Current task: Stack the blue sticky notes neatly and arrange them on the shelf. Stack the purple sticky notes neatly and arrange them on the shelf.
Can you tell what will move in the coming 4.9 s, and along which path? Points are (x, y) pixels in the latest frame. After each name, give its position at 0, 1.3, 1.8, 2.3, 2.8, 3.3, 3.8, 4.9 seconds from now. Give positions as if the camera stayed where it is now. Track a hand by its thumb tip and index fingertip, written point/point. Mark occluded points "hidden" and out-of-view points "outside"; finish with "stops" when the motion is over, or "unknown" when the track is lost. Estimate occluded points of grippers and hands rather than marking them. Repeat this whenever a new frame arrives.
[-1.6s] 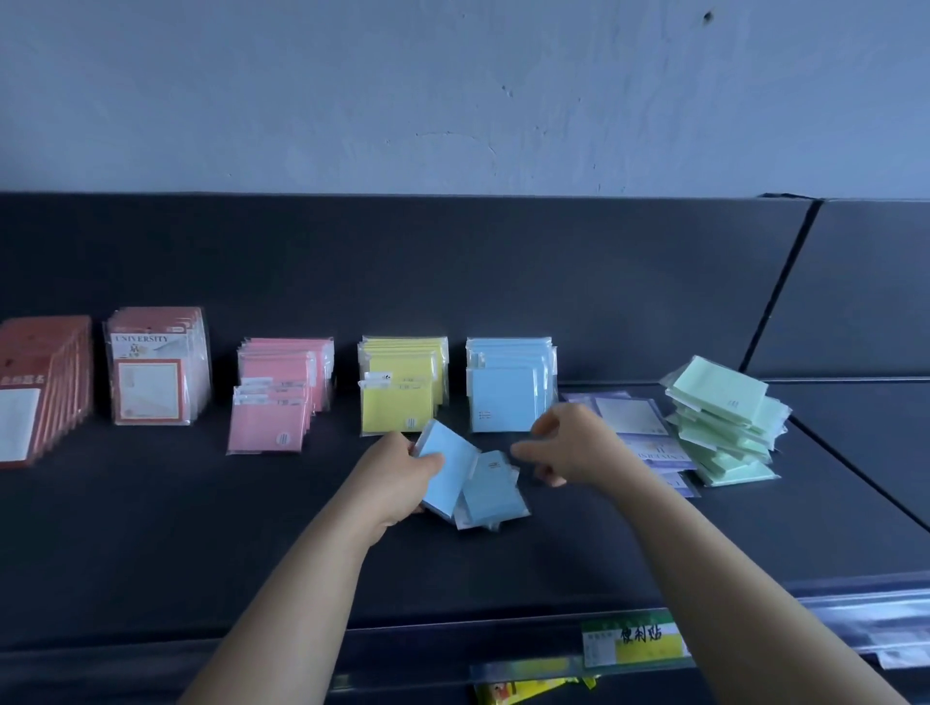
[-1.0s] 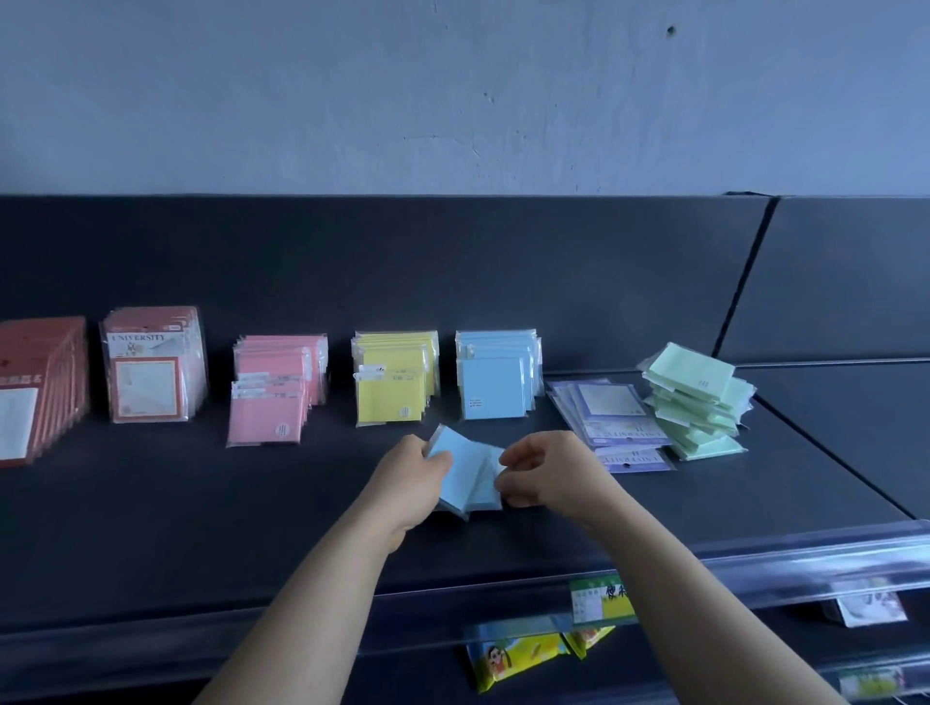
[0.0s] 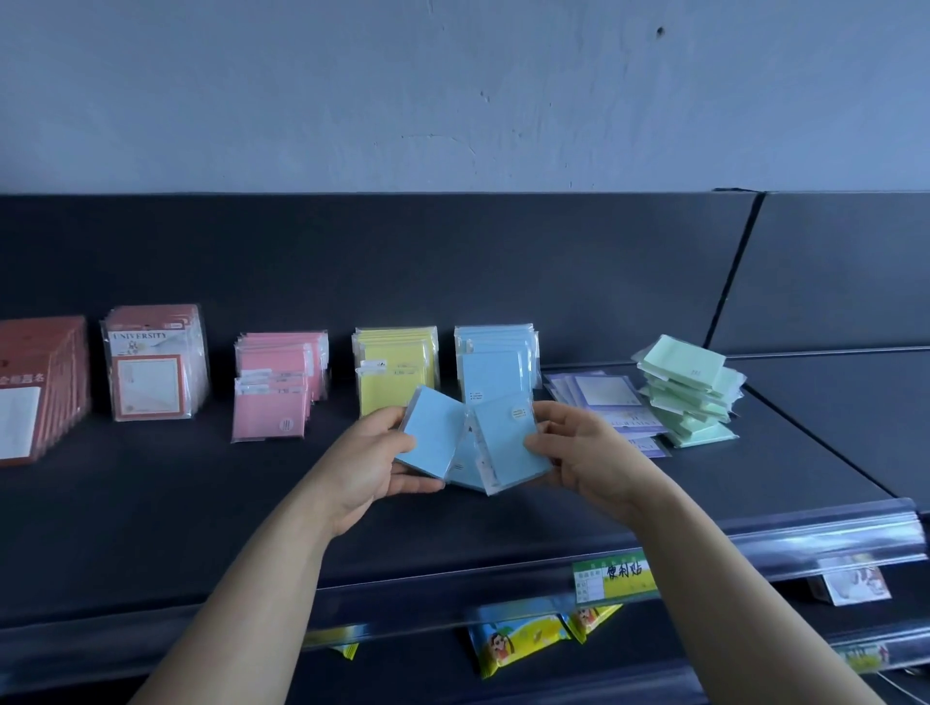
bunch of blue sticky note packs: (430, 432) (435, 432) (398, 430) (469, 422) (487, 429) (502, 390) (505, 396) (512, 401)
blue sticky note pack: (510, 442) (441, 436) (405, 430) hidden hidden hidden hidden hidden
blue sticky note pack: (466, 462) (466, 462) (494, 440) (475, 418) hidden hidden hidden hidden
left hand: (414, 443)/(437, 421) (433, 429)/(430, 409) (392, 424)/(381, 418) (454, 406)/(458, 405) (465, 447)/(465, 408) (482, 394)/(465, 372) (489, 399)/(469, 372) (642, 387)/(632, 395)
right hand: (524, 443)/(505, 420) (478, 410)/(487, 381) (495, 441)/(498, 411) (483, 415)/(489, 437) (503, 445)/(500, 416) (520, 396)/(526, 398) (516, 412)/(522, 387) (713, 351)/(751, 330)

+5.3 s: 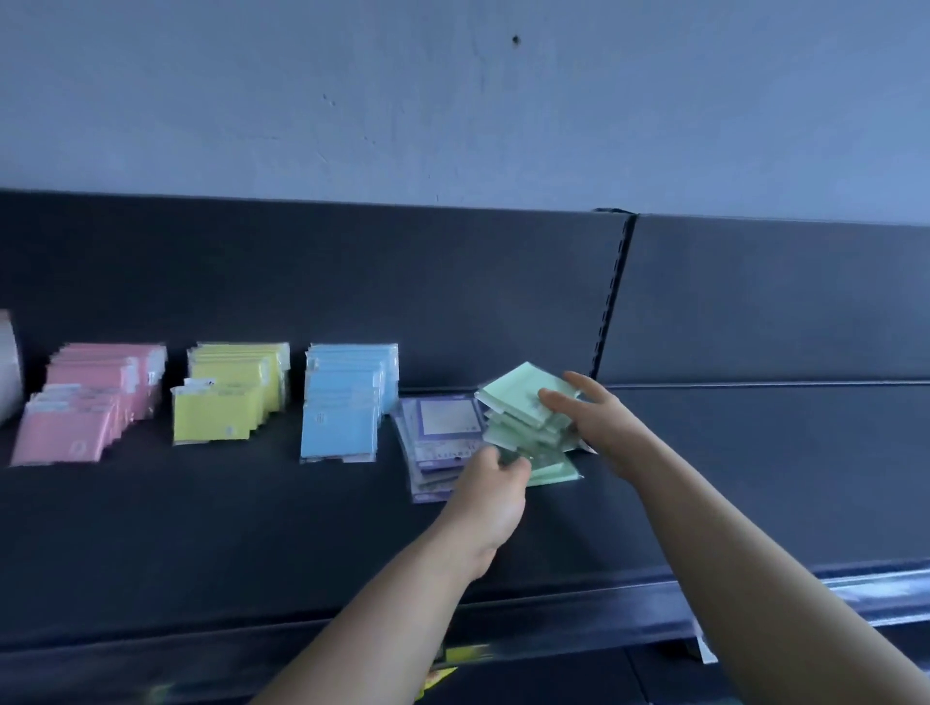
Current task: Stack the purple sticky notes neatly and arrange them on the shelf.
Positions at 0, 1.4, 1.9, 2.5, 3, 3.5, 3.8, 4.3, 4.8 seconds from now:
stack of purple sticky note packs: (443, 438) (457, 440) (464, 453) (458, 459) (443, 472) (340, 465) (358, 461) (376, 466) (358, 465)
purple sticky note pack: hidden hidden hidden hidden hidden (465, 442) (484, 449) (374, 467) (356, 465)
purple sticky note pack: hidden hidden hidden hidden hidden hidden (392, 485) (392, 485) (413, 479)
stack of wide green sticky note packs: (529, 416) (607, 395) stops
left hand: (528, 459)/(533, 466) (427, 441)/(414, 450) (465, 478)/(424, 447) (405, 448)/(395, 418) (438, 476)/(394, 445) (303, 431)/(301, 434) (335, 457)/(342, 442) (361, 456)/(363, 452) (336, 454)/(343, 447)
right hand: (539, 394)/(560, 375) (493, 436)/(505, 445) (491, 428)/(504, 393) (474, 461)/(490, 427) (448, 475)/(472, 456) (467, 481)/(501, 429) (504, 412)/(513, 397) (453, 444)/(470, 402) (440, 502)/(476, 427)

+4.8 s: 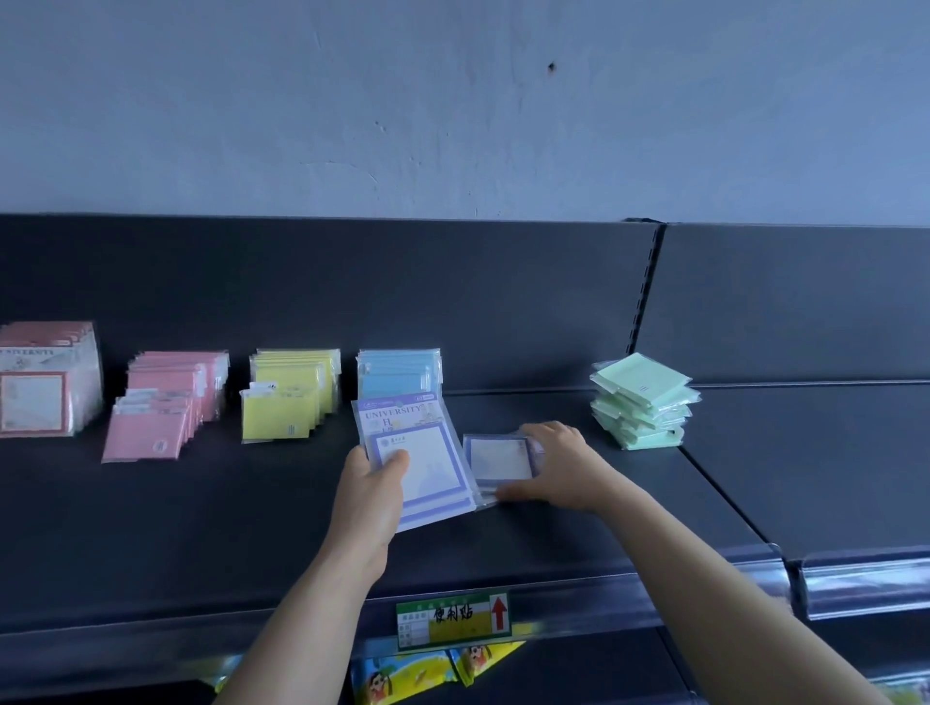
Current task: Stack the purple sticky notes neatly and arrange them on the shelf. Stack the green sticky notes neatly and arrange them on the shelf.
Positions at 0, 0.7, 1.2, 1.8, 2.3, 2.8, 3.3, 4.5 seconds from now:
stack of purple sticky note packs: (417, 459) (406, 444) (418, 452) (406, 442) (499, 433) (515, 391) (509, 368) (508, 363)
purple sticky note pack: (417, 459) (406, 444) hidden hidden hidden hidden hidden hidden
purple sticky note pack: (501, 459) (524, 450) (421, 447) (403, 436) hidden hidden hidden hidden
purple sticky note pack: hidden (467, 484) (503, 468) (537, 457) (504, 438) hidden hidden hidden
left hand: (399, 449)/(405, 442) (393, 436)/(396, 427) (395, 438)/(393, 443) (386, 437)/(386, 427) (483, 425)/(473, 416) (496, 416)/(474, 383) (489, 393)/(481, 371) (566, 373)/(546, 350)
right hand: (493, 494)/(520, 425) (532, 431)/(535, 390) (508, 470)/(509, 416) (525, 455)/(562, 446) (515, 440)/(520, 423) (530, 421)/(527, 389) (529, 402)/(517, 374) (659, 371)/(664, 347)

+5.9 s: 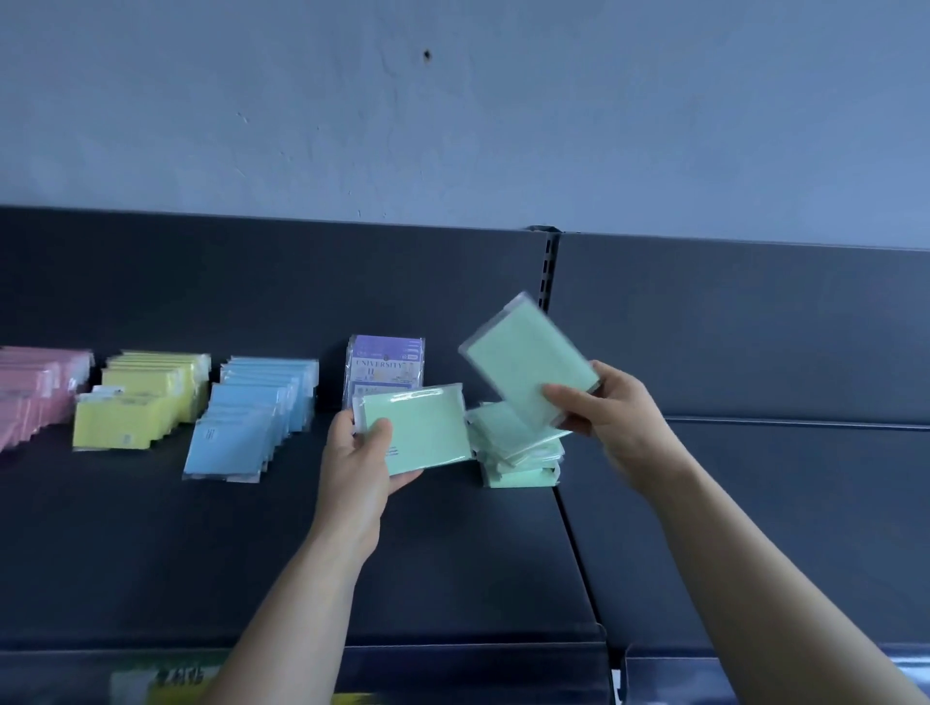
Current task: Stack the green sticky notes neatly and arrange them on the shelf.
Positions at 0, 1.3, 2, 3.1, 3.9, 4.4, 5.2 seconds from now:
stack of wide green sticky note packs: (416, 429) (390, 439) (453, 435) (423, 437) (407, 455) (377, 443) (390, 420)
wide green sticky note pack: (529, 362) (396, 440) (455, 435) hidden hidden hidden hidden
wide green sticky note pack: hidden (561, 430) (603, 448) (480, 412) (414, 453) (383, 442) (397, 420)
square green sticky note pack: hidden (528, 429) (528, 429) hidden (510, 422) (518, 435) (535, 437)
left hand: (385, 422)/(390, 405) (362, 435)/(371, 419) (418, 428)/(428, 419) (450, 446)/(427, 419) (384, 440)/(380, 434) (350, 434)/(347, 425) (370, 418)/(362, 405)
right hand: (542, 394)/(545, 385) (569, 409)/(569, 403) (582, 458)/(632, 450) (491, 417)/(534, 439) (502, 409)/(522, 386) (495, 444)/(527, 416) (521, 469)/(519, 444)

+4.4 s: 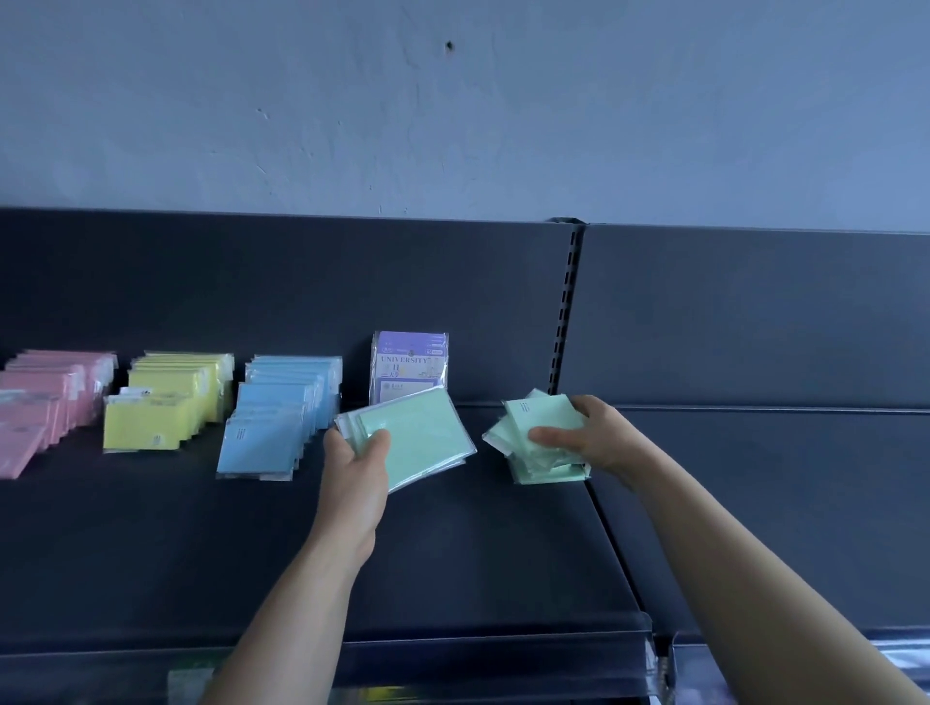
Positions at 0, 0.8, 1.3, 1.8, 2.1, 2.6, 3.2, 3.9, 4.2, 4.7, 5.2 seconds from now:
stack of wide green sticky note packs: (411, 439) (426, 415) (468, 422) (433, 391) (487, 402) (529, 395) (513, 397) stops
wide green sticky note pack: (416, 438) (430, 415) hidden hidden hidden hidden hidden hidden hidden hidden hidden
wide green sticky note pack: hidden (528, 487) (479, 423) (447, 388) (498, 405) hidden hidden hidden hidden hidden hidden
square green sticky note pack: (546, 427) (570, 429) (555, 412) (516, 493) (512, 509) (512, 509) (512, 509) (512, 509) (512, 509) (462, 519) (416, 538)
small green sticky note pack: hidden hidden hidden (473, 475) (473, 475) (473, 475) (473, 475) (473, 475) (473, 475) (465, 485) (454, 498)
left hand: (383, 430)/(379, 421) (404, 414)/(395, 401) (467, 421)/(443, 404) (413, 393)/(395, 383) (473, 390)/(442, 367) (499, 396)/(496, 368) (478, 405)/(470, 389) (488, 404)/(476, 399) (505, 396)/(481, 374) (481, 515)/(463, 481) (471, 509)/(457, 466)
right hand: (526, 438)/(553, 408) (559, 462)/(553, 437) (537, 428)/(539, 417) (511, 493)/(517, 454) (529, 425)/(541, 393) (553, 413)/(560, 367) (547, 417)/(538, 399) (542, 419)/(550, 388) (548, 419)/(563, 399) (563, 518)/(577, 491) (547, 513)/(555, 505)

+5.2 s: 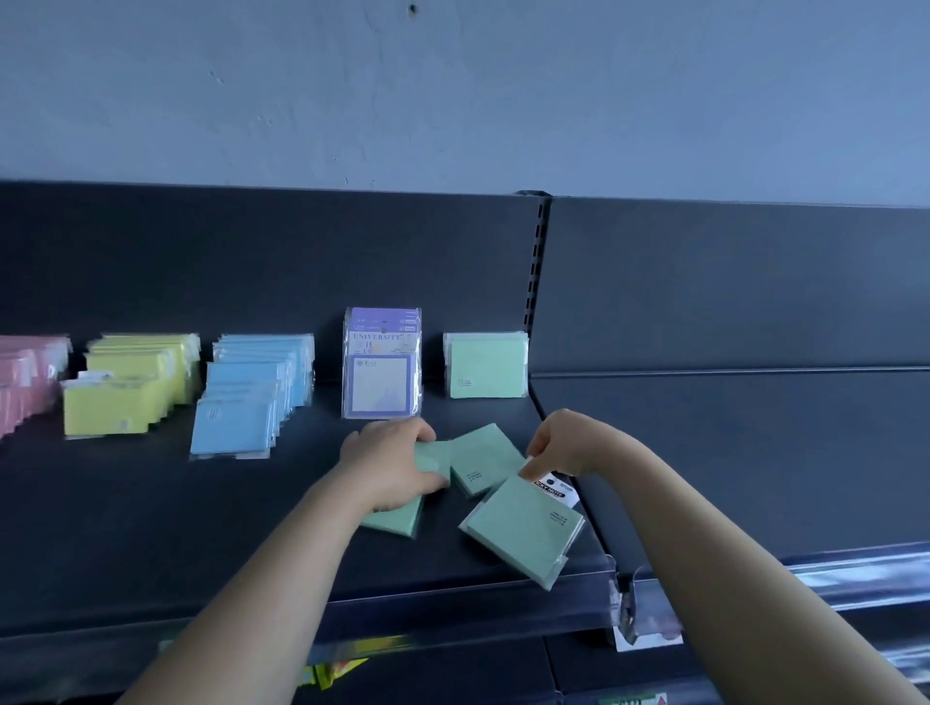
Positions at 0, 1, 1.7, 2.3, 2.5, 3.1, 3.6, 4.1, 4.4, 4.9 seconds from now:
square green sticky note pack: (397, 504) (371, 506) (371, 506) (371, 506) (371, 506) (371, 506) (371, 506) (405, 414) (448, 411) (489, 375)
square green sticky note pack: (484, 458) (441, 418) (433, 414) (433, 425) (389, 387) (332, 424) (314, 446) (302, 406) (421, 388) (485, 373)
square green sticky note pack: (523, 525) (517, 509) (445, 425) (434, 432) (393, 389) (334, 425) (299, 455) (275, 413) hidden hidden
green sticky note pack with white header: (555, 491) (555, 491) (555, 491) (522, 455) (539, 435) (437, 489) (436, 537) (460, 521) stops
small green sticky note pack: (433, 462) (405, 469) stops
left hand: (449, 475)/(434, 435) (430, 412)/(421, 398) (430, 411)/(426, 400) (420, 412)/(425, 408) (374, 381)/(382, 372) (306, 412)/(315, 410) (281, 437)/(285, 438) (264, 396)/(267, 406) (403, 373)/(411, 381) (467, 374)/(458, 352)
right hand: (520, 475)/(528, 467) (523, 526)/(539, 491) (504, 464)/(510, 405) (528, 488)/(518, 435) (545, 457)/(529, 410) (446, 483)/(429, 460) (370, 509)/(406, 456) (426, 420)/(431, 405) (459, 410)/(469, 401) (497, 378)/(510, 366)

